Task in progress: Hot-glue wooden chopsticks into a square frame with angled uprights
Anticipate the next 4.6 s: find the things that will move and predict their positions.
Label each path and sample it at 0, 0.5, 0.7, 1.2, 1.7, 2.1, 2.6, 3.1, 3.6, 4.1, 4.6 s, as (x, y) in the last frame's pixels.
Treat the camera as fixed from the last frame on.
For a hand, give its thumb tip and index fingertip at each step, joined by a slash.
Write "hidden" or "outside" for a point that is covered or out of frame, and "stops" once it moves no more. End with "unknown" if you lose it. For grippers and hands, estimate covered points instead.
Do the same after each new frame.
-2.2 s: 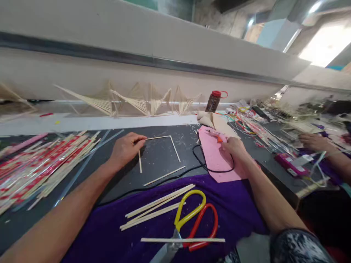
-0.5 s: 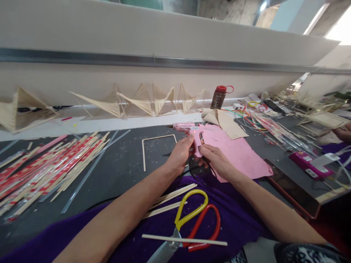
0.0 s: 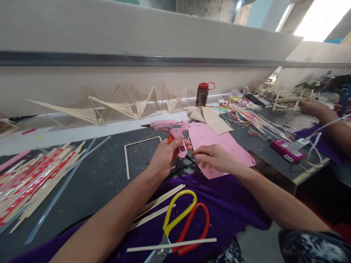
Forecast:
pink hot glue gun: (175, 129) (189, 148) (191, 162) (202, 165) (202, 169) stops
pink sheet: (219, 145) (215, 153) stops
left hand: (185, 136)/(185, 138) (193, 150)/(197, 157) (200, 165)/(197, 174) (210, 169)/(197, 173) (212, 174)/(196, 178) (206, 162)/(187, 168) (197, 134)/(197, 136) stops
right hand: (195, 158)/(193, 161) (202, 137)/(203, 132) (199, 135)/(201, 132) (201, 132)/(202, 134) (204, 134)/(202, 133) (204, 134)/(202, 133) (204, 134)/(203, 133) (201, 128)/(199, 127) (201, 131)/(200, 129) (215, 142)/(212, 142) (215, 140)/(213, 141)

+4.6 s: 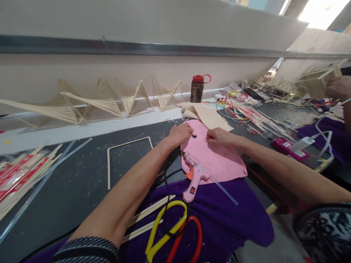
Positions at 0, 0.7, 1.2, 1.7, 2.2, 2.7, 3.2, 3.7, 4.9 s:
pink hot glue gun: (197, 172) (197, 172) (197, 172) (197, 172) (197, 172) (198, 171) (194, 165) (183, 142) (201, 128)
pink sheet: (212, 154) (213, 154) (213, 153) (211, 156) (213, 152) (207, 153) (200, 144) (196, 130) (186, 127)
beige sheet: (207, 115) (207, 115) (203, 115) (207, 114) (200, 111) (205, 113) stops
left hand: (190, 133)/(191, 136) (191, 133)/(192, 135) (191, 134)/(192, 135) (190, 133)/(193, 133) (185, 125)/(190, 122) (206, 195)/(183, 191) (187, 181)/(174, 195) (170, 158)/(168, 162) (205, 140)/(206, 142)
right hand: (211, 139)/(209, 141) (192, 127)/(192, 126) (203, 108)/(201, 109) (184, 114)/(180, 113) (195, 118)/(193, 119) (234, 182)/(227, 175) (228, 158)/(225, 161) (204, 117)/(202, 118) (199, 135)/(199, 131)

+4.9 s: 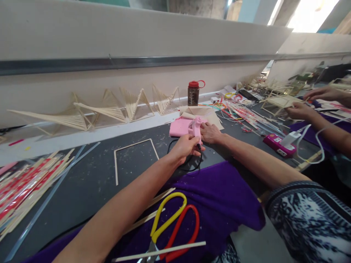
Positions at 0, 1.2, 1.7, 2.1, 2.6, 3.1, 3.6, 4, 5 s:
pink hot glue gun: (196, 128) (201, 132) (195, 136) stops
left hand: (201, 138)/(201, 141) (202, 137)/(199, 141) (190, 139)/(186, 139) (185, 140)/(182, 135) (150, 152)/(151, 144) (138, 165)/(142, 159) (110, 164)/(118, 159) (112, 176)/(120, 173) (128, 188)/(131, 188)
right hand: (196, 135)/(196, 131) (209, 134)/(213, 139) (190, 141)/(191, 139) stops

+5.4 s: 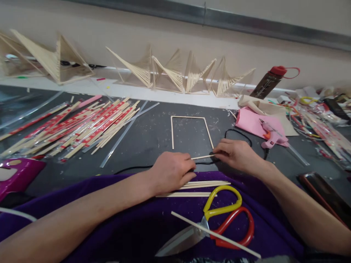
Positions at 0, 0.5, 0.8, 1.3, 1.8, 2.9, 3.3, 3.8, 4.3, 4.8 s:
short wooden chopstick: (200, 157) (196, 144) (197, 148) (196, 157) (196, 170) (200, 177) (200, 175) stops
left hand: (195, 173)/(191, 171) (185, 143)/(187, 141) (187, 150)/(189, 148) (183, 160)/(181, 163) (185, 174)/(182, 178) (188, 179)/(186, 183) (189, 176)/(185, 180) stops
right hand: (217, 154)/(215, 155) (223, 151)/(220, 152) (216, 152)/(214, 152) (205, 162)/(204, 162) (199, 160)/(200, 162) (231, 151)/(230, 153) (235, 167)/(233, 167) (235, 163)/(234, 166) (237, 167)/(234, 168) (244, 162)/(240, 164)

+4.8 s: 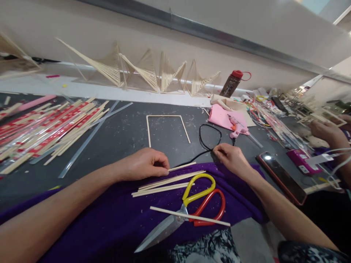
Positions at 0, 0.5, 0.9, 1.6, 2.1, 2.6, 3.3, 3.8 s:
right hand: (216, 152)/(213, 155) (210, 147)/(206, 146) (206, 149)/(206, 149) (216, 159)/(215, 161) (206, 133)/(203, 133) (205, 134)/(201, 133) (201, 135)/(199, 136) (210, 117)/(208, 119)

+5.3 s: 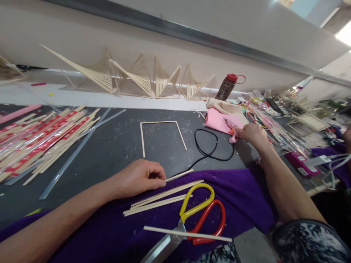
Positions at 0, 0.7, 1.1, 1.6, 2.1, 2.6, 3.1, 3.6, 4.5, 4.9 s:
pink hot glue gun: (236, 129) (253, 106) (253, 101) (210, 124) (206, 127) (204, 126) (205, 127) (203, 129) (207, 130) (207, 130)
short wooden chopstick: (175, 177) (175, 177) (172, 157) (150, 139) (155, 144) (157, 147) (157, 149) (157, 151) (160, 149) (160, 149)
left hand: (164, 183)/(162, 187) (164, 184)/(161, 186) (167, 167)/(165, 171) (154, 145)/(154, 148) (158, 149)/(158, 152) (161, 152)/(159, 155) (161, 153)/(159, 156) (160, 156)/(161, 153) (157, 160)/(158, 158) (158, 160)/(158, 159)
right hand: (234, 130)/(241, 136) (252, 117)/(252, 114) (239, 115)/(241, 114) (213, 137)/(206, 136) (211, 135)/(202, 137) (210, 146)/(199, 136) (207, 142)/(201, 134) (209, 139)/(202, 143) (210, 142)/(206, 148) (209, 142)/(206, 147)

